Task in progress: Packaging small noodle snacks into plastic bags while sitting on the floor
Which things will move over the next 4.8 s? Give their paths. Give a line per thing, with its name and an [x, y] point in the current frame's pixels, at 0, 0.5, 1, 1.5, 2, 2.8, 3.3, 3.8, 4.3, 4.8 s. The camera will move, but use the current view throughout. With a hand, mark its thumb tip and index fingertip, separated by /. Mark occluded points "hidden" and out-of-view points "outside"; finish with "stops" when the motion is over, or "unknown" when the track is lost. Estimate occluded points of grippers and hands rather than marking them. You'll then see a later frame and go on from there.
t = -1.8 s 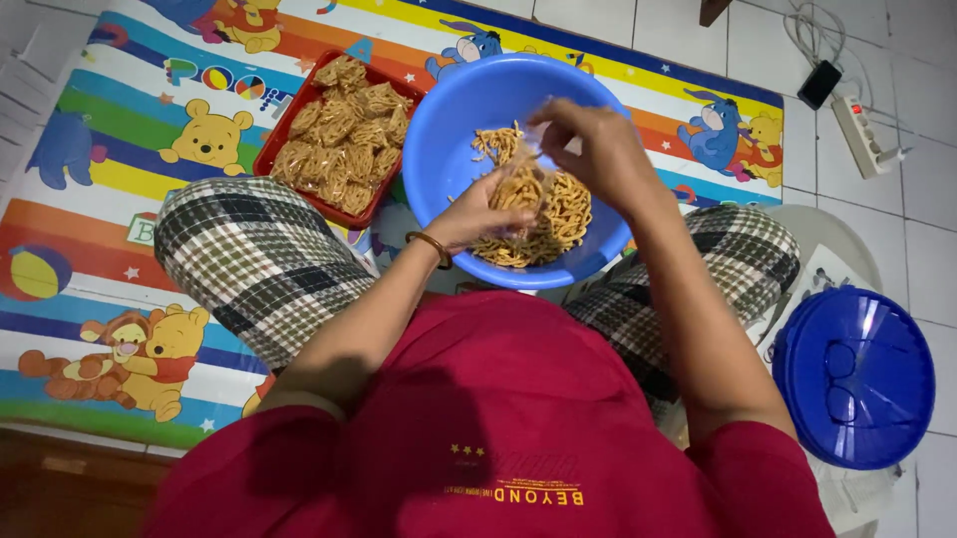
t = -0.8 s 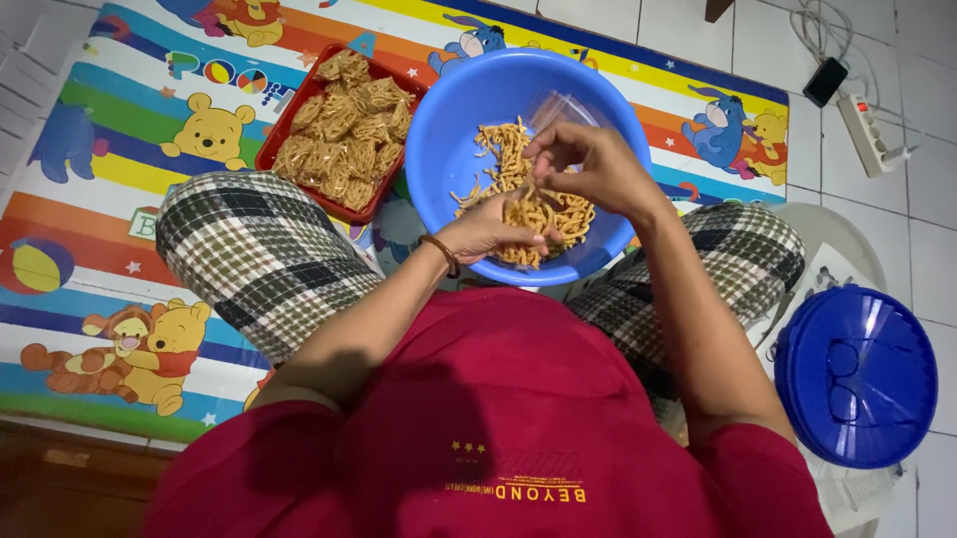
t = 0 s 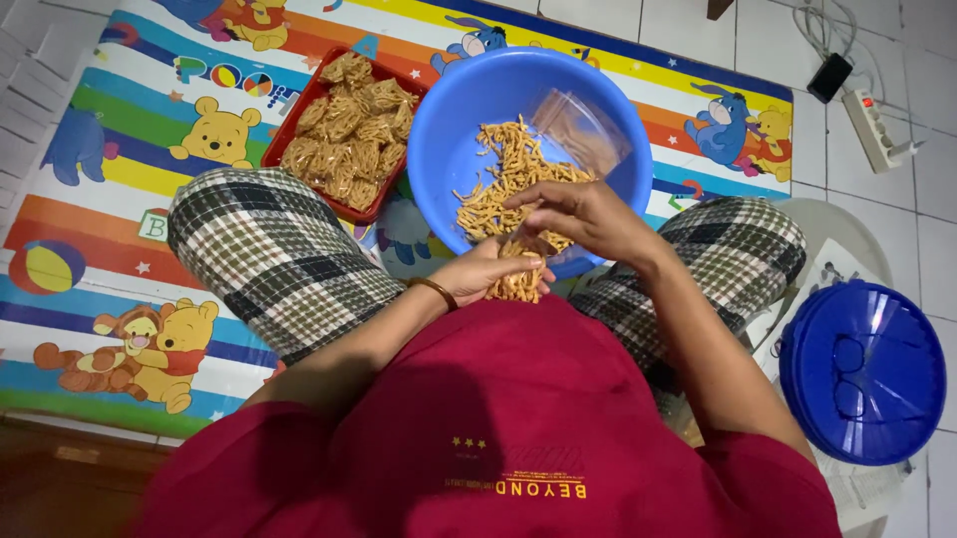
left hand: [535, 262]/[545, 246] [532, 245]/[542, 234] [538, 258]/[544, 240] [531, 255]/[538, 243] [539, 241]/[550, 231] [527, 216]/[542, 208] [523, 235]/[546, 222] [516, 238]/[519, 240] [510, 232]/[511, 233] [513, 243]/[516, 246]
right hand: [532, 217]/[509, 202] [546, 241]/[513, 211] [539, 243]/[508, 204] [538, 267]/[505, 214] [549, 240]/[501, 192] [531, 206]/[539, 194] [538, 199]/[555, 198] [789, 211]/[792, 210] [735, 342]/[727, 323] [643, 403]/[654, 394]

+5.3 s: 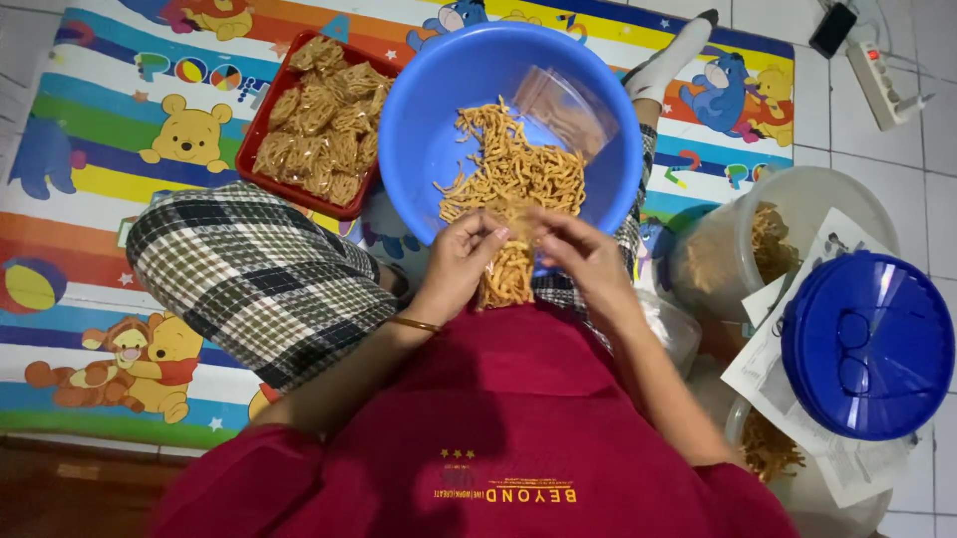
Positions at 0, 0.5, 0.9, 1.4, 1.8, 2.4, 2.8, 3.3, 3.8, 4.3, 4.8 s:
clear plastic bag full of noodle snacks: [507, 265] [498, 270] [503, 282] [502, 293] [497, 293] [488, 253] [484, 153] [287, 51] [295, 99] [306, 81] hidden
small clear plastic bag: hidden hidden hidden hidden hidden hidden hidden hidden hidden [537, 72] [542, 104]
left hand: [504, 233]/[506, 233] [498, 243]/[507, 238] [499, 247]/[508, 235] [495, 262]/[505, 266] [481, 263]/[487, 279] [475, 224]/[481, 213] [464, 176]/[452, 147] [272, 52]/[245, 45] [277, 102]/[283, 96] [266, 76]/[259, 65] outside
right hand: [536, 236]/[536, 211] [511, 251]/[512, 239] [524, 248]/[520, 236] [531, 260]/[521, 268] [530, 274]/[522, 272] [478, 275]/[461, 216] [454, 183]/[470, 132] [550, 99]/[565, 54] [566, 111]/[564, 99] [556, 94]/[552, 61] [556, 87]/[552, 67]

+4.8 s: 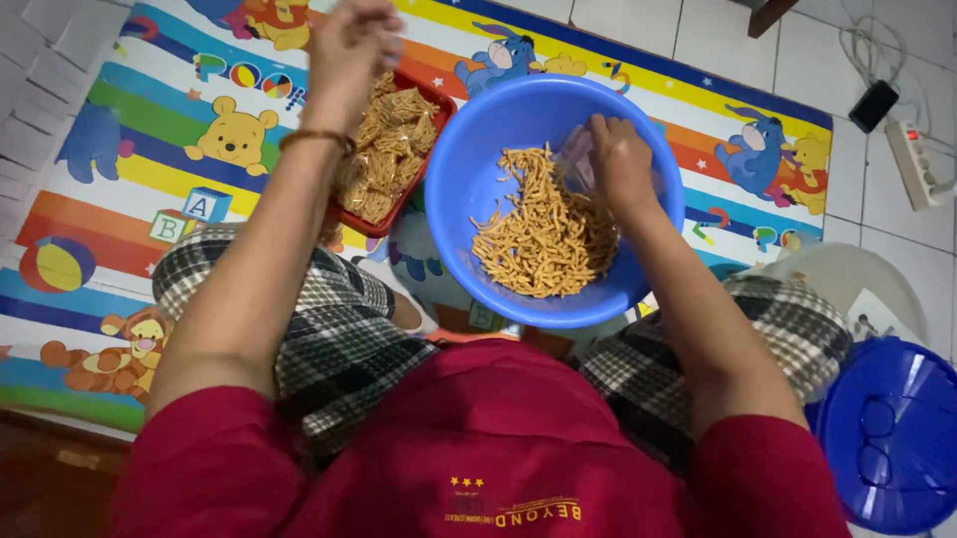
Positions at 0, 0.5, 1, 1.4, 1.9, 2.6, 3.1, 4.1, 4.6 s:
small clear plastic bag: [579, 158] [583, 169] [553, 172] [535, 200] [537, 200] [545, 205] [546, 195] [530, 222] [530, 193]
left hand: [386, 27]/[389, 5] [533, 165]/[546, 131] [536, 192]/[548, 129] [532, 207]/[549, 191] [539, 202]/[553, 179] [539, 190]/[540, 167] [541, 194]/[534, 110] [532, 217]/[541, 208] [529, 190]/[544, 147]
right hand: [594, 144]/[592, 126] [608, 145]/[614, 143] [568, 172]/[572, 169] [566, 166]/[566, 171] [574, 159]/[573, 167] [564, 160]/[566, 167] [568, 160]/[569, 166] [579, 148]/[576, 160] [555, 171]/[553, 178]

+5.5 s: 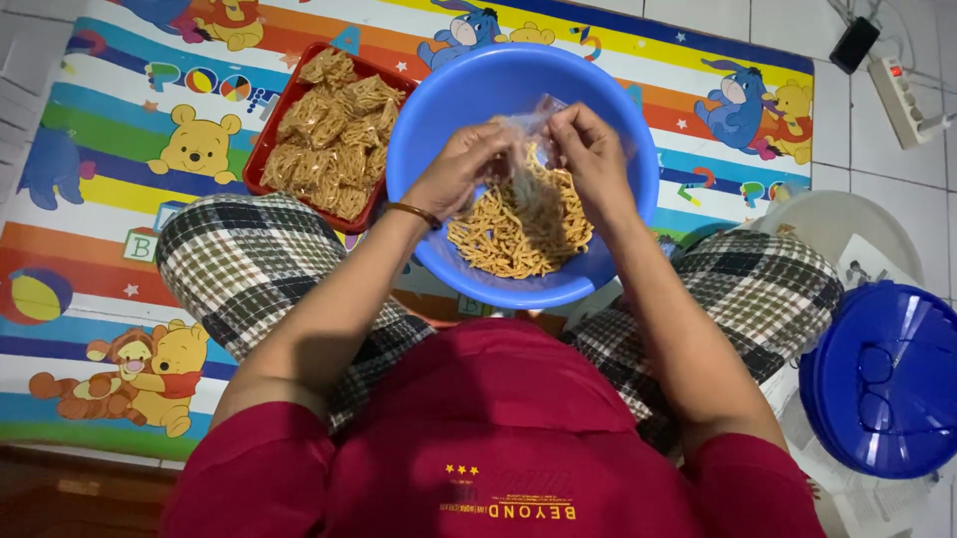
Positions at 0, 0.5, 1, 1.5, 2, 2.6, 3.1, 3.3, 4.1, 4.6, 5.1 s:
small clear plastic bag: [528, 164] [497, 176] [458, 169] [457, 177] [460, 180] [491, 196] [489, 203] [490, 207] [486, 201] [491, 196] [494, 196]
handful of noodle snacks: hidden hidden hidden [514, 165] [525, 152] [541, 144] [532, 152] [536, 150] [517, 169] [517, 170] [517, 182]
left hand: [507, 127]/[513, 147] [522, 158]/[493, 146] [468, 129]/[460, 122] [448, 166]/[453, 148] [464, 174]/[469, 154] [488, 183]/[508, 170] [506, 173]/[506, 166] [507, 182]/[508, 176] [495, 163]/[497, 160] [503, 165]/[502, 159] [504, 167]/[504, 166]
right hand: [556, 117]/[551, 131] [519, 150]/[521, 112] [541, 178]/[503, 142] [512, 178]/[499, 170] [534, 159]/[527, 139] [539, 155]/[539, 135] [543, 167]/[536, 152] [535, 162]/[533, 138] [525, 187]/[519, 163] [523, 169]/[522, 151] [524, 176]/[519, 167]

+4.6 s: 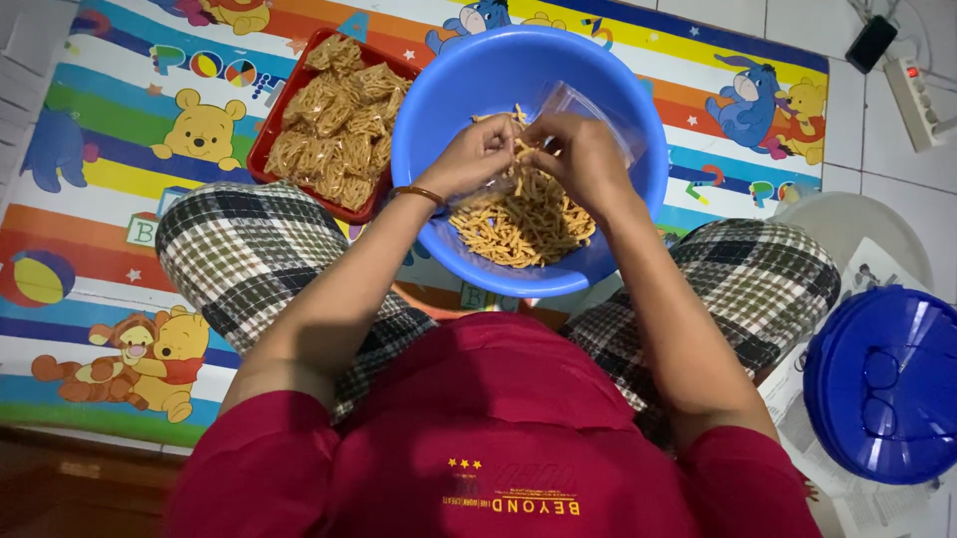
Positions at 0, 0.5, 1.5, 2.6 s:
left hand: [508, 157]/[506, 151] [508, 159]/[508, 157] [512, 153]/[507, 148] [506, 129]/[488, 127]
right hand: [527, 161]/[527, 143] [528, 168]/[523, 158] [533, 139]/[526, 124] [508, 183]/[509, 107]

